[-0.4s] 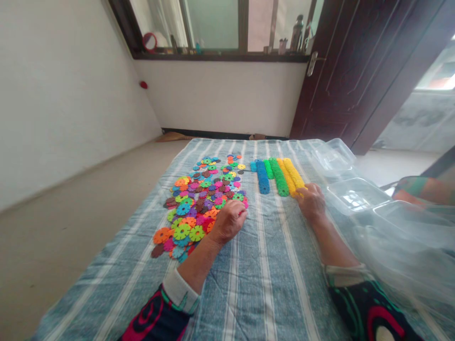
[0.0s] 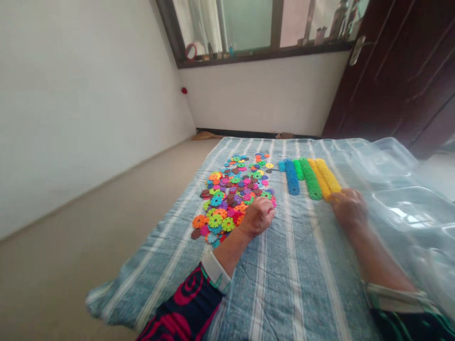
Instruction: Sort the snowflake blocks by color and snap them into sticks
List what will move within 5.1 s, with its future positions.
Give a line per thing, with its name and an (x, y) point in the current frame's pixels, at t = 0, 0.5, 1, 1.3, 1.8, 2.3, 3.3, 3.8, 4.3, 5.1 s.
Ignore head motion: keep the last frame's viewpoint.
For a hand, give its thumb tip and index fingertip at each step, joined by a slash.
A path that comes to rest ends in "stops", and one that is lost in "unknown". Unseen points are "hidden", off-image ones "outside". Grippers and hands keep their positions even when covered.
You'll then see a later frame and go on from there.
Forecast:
left hand: (273, 210)/(274, 214) (250, 213)/(249, 206) (226, 202)/(232, 201) (227, 198)/(233, 196) (249, 209)/(248, 204) (265, 196)/(264, 189) (247, 202)/(248, 202) (239, 188)/(242, 193) (239, 186)/(243, 188) (245, 190)/(247, 192)
right hand: (332, 198)/(330, 197) (320, 197)/(320, 202) (307, 201)/(307, 208) (302, 203)/(302, 211) (287, 211)/(287, 220) (287, 210)/(286, 219) (285, 209)/(284, 217) stops

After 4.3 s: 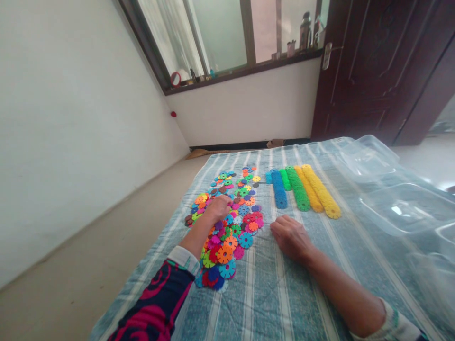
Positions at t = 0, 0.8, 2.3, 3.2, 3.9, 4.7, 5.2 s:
yellow snowflake block: hidden (237, 211) hidden hidden hidden (331, 212) (331, 212)
left hand: (228, 207)/(232, 209) (233, 212)/(235, 213) (256, 217)/(259, 222) (222, 215)/(223, 209) (225, 207)/(226, 209) (224, 203)/(224, 205) (247, 214)/(249, 218)
right hand: (275, 227)/(276, 236) (275, 225)/(276, 234) (325, 202)/(322, 206) (304, 210)/(303, 215) (301, 210)/(301, 215) (300, 209)/(301, 217) (283, 216)/(281, 210)

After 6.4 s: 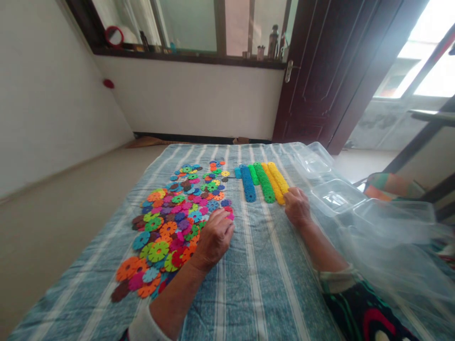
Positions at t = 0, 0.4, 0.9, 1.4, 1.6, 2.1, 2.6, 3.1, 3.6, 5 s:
yellow snowflake block: hidden hidden (284, 195) (292, 205) (292, 205) (292, 205) (292, 205) (292, 205) (292, 205) hidden
yellow snowflake block: hidden hidden hidden hidden hidden hidden hidden (216, 180) (256, 197) (291, 199)
left hand: (232, 224)/(234, 226) (232, 224)/(233, 227) (232, 228)/(234, 233) (231, 227)/(234, 230) (230, 226)/(233, 228) (211, 187)/(212, 191) (215, 188)/(217, 184) (211, 181)/(214, 179) (250, 198)/(253, 199) (250, 217)/(252, 220)
right hand: (287, 197)/(284, 201) (284, 197)/(280, 198) (280, 202)/(277, 202) (254, 217)/(255, 225) (254, 217)/(254, 225) (253, 215)/(254, 223) (252, 213)/(253, 221) (251, 213)/(252, 221) (259, 199)/(256, 197) (297, 201)/(291, 196)

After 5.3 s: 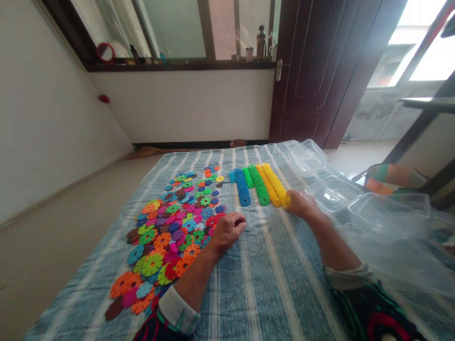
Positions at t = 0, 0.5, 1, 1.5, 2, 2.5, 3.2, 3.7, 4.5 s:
yellow snowflake block: hidden hidden hidden hidden hidden hidden hidden (237, 220) (260, 202)
left hand: (244, 224)/(247, 226) (244, 227)/(247, 230) (199, 197)/(202, 199) (190, 187)/(189, 183) (186, 202)/(195, 197) (188, 191)/(189, 189) (193, 186)/(195, 190) (234, 217)/(233, 223) (256, 200)/(257, 205)
right hand: (288, 206)/(288, 201) (280, 204)/(279, 200) (246, 227)/(248, 235) (244, 226)/(246, 235) (245, 226)/(246, 235) (245, 225)/(247, 234) (245, 223)/(244, 230) (244, 218)/(243, 223) (267, 200)/(264, 203)

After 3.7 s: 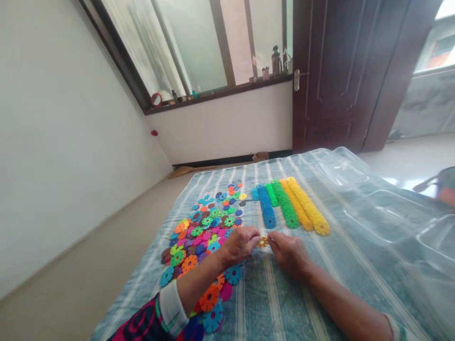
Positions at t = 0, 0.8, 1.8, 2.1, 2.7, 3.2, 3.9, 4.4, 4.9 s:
yellow snowflake block: (263, 242) (288, 222) (323, 226) (326, 231) (326, 231) (326, 231) (326, 231) hidden hidden
yellow snowflake block: (243, 196) (243, 196) (243, 196) (243, 196) (246, 196) (251, 212) (265, 253) (326, 226) (327, 225)
left hand: (259, 238)/(259, 245) (283, 220)/(284, 226) (285, 240)/(289, 247) (262, 228)/(266, 232) (244, 199)/(246, 198) (242, 198)/(244, 202) (258, 251)/(262, 256) (254, 250)/(258, 253) (251, 252)/(254, 256)
right hand: (271, 239)/(270, 245) (296, 219)/(293, 222) (321, 221)/(320, 225) (285, 233)/(288, 239) (282, 236)/(284, 242) (281, 235)/(283, 241) (273, 246)/(272, 252) (334, 224)/(330, 226) (335, 222)/(331, 223)

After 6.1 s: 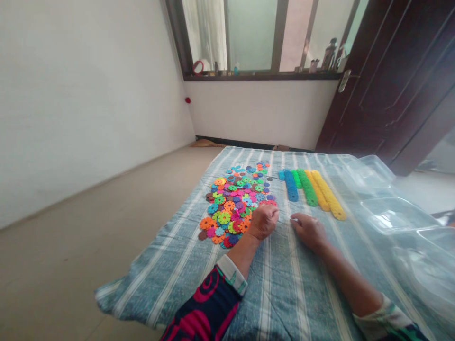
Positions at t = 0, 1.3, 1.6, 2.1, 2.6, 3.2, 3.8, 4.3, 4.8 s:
green snowflake block: hidden (254, 209) (254, 209) (254, 209) (254, 209) (256, 210) (272, 201) (313, 198) (312, 200)
left hand: (276, 212)/(278, 218) (241, 213)/(247, 209) (243, 213)/(247, 209) (245, 214)/(247, 211) (247, 213)/(246, 210) (248, 207)/(246, 207) (262, 201)/(260, 205) (244, 194)/(244, 196) (243, 195)/(244, 197)
right hand: (294, 220)/(290, 218) (293, 219)/(291, 219) (293, 218)/(291, 219) (294, 220)/(291, 220) (294, 220)/(291, 220) (266, 214)/(262, 212) (280, 201)/(276, 203) (319, 196)/(315, 198) (320, 198)/(318, 198)

